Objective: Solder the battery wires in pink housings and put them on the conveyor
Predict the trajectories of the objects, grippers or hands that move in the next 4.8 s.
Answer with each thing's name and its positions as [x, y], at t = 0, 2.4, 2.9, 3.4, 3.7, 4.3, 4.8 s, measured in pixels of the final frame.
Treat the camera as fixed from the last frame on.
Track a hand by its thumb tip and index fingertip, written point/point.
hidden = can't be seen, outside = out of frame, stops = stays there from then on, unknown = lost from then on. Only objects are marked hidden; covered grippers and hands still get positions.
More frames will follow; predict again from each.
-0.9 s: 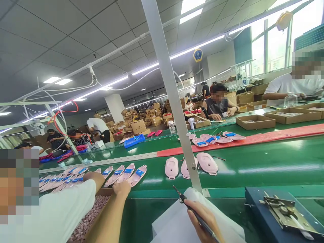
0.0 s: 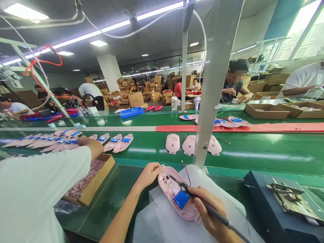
black soldering iron: [208, 206] [204, 191] [216, 200] [205, 194] [204, 188] [204, 186] [202, 185]
pink housing with blue battery: [177, 194] [120, 168] stops
pink housing with blue battery: [124, 142] [128, 138] [159, 161] [179, 201] [176, 193] [175, 191] [175, 191]
left hand: [164, 167]/[158, 173] [125, 135]/[121, 135] [142, 148]/[140, 146] [168, 173]/[166, 176] [168, 171]/[166, 178] [168, 181]/[170, 177] [168, 182]/[169, 176]
right hand: [196, 197]/[187, 190] [195, 184]/[186, 185] [210, 198]/[200, 189] [201, 185]/[194, 188] [194, 179]/[188, 185] stops

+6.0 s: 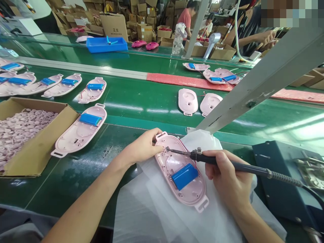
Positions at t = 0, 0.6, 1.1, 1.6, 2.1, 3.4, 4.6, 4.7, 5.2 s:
black soldering iron: [229, 164] [227, 163] [227, 163] [225, 163] [225, 162] [226, 163] [234, 163] [237, 162] [239, 164]
pink housing with blue battery: [180, 169] [180, 169] [180, 168] [181, 168] [181, 168] [181, 168] [184, 170] [185, 172] [193, 177]
right hand: [215, 150]/[202, 156] [214, 150]/[201, 156] [213, 149]/[201, 157] [210, 149]/[199, 156] [211, 149]/[199, 156] [210, 150]/[199, 156] [222, 150]/[206, 156] stops

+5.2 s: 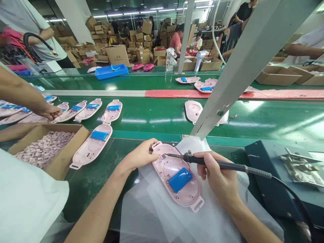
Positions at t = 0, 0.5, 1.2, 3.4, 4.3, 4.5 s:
black soldering iron: [218, 163] [217, 163] [214, 162] [224, 165] [202, 166] [201, 165]
pink housing with blue battery: [177, 175] [177, 174] [175, 175] [163, 111] stops
pink housing with blue battery: [112, 111] [112, 111] [112, 111] [122, 109] [169, 169] [169, 168]
left hand: [161, 158]/[160, 150] [161, 157]/[162, 150] [162, 156]/[163, 151] [108, 99]/[100, 114] [157, 137]/[148, 149] [157, 138]/[148, 149]
right hand: [204, 152]/[193, 159] [202, 151]/[192, 159] [201, 152]/[191, 158] [222, 155]/[198, 159] [191, 158]/[182, 162] [190, 158]/[182, 162]

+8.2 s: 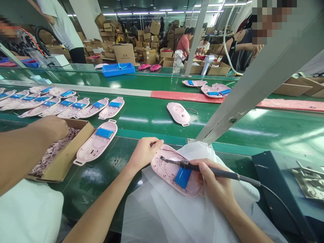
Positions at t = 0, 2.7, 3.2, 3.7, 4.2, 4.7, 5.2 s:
black soldering iron: [209, 170] hidden hidden [232, 176] [216, 171] [210, 170] [210, 171]
pink housing with blue battery: [178, 170] [168, 109] stops
pink housing with blue battery: [111, 108] hidden [105, 104] [185, 195] [179, 175] [173, 170] [175, 170]

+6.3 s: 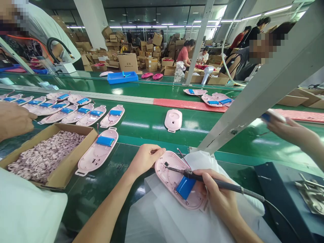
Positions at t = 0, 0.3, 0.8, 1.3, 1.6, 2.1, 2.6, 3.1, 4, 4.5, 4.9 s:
black soldering iron: [214, 181] [214, 180] [214, 180] [214, 181] [215, 181] [217, 181] [226, 177] [221, 177] [225, 177] [237, 183] [226, 179]
pink housing with blue battery: [181, 180] [181, 180] [181, 180] [181, 180] [181, 180] [183, 181] [157, 151] [165, 115] [170, 119] stops
pink housing with blue battery: [112, 116] [112, 116] [112, 116] [112, 116] [112, 116] [112, 116] [112, 116] [112, 116] [118, 112] [162, 140] [184, 195]
left hand: [167, 149]/[156, 160] [167, 149]/[157, 160] [167, 149]/[156, 160] [167, 150]/[156, 160] [167, 150]/[155, 160] [167, 150]/[155, 160] [136, 133]/[134, 143] [159, 125]/[163, 124] [113, 112]/[106, 111] [130, 123]/[127, 131] [167, 153]/[159, 160]
right hand: [201, 173]/[192, 176] [201, 173]/[192, 175] [203, 172]/[193, 175] [203, 172]/[192, 175] [202, 171]/[192, 175] [205, 171]/[194, 175] [221, 168]/[206, 168] [220, 171]/[198, 172] [228, 171]/[200, 170] [237, 176]/[211, 175] [224, 170]/[204, 173]

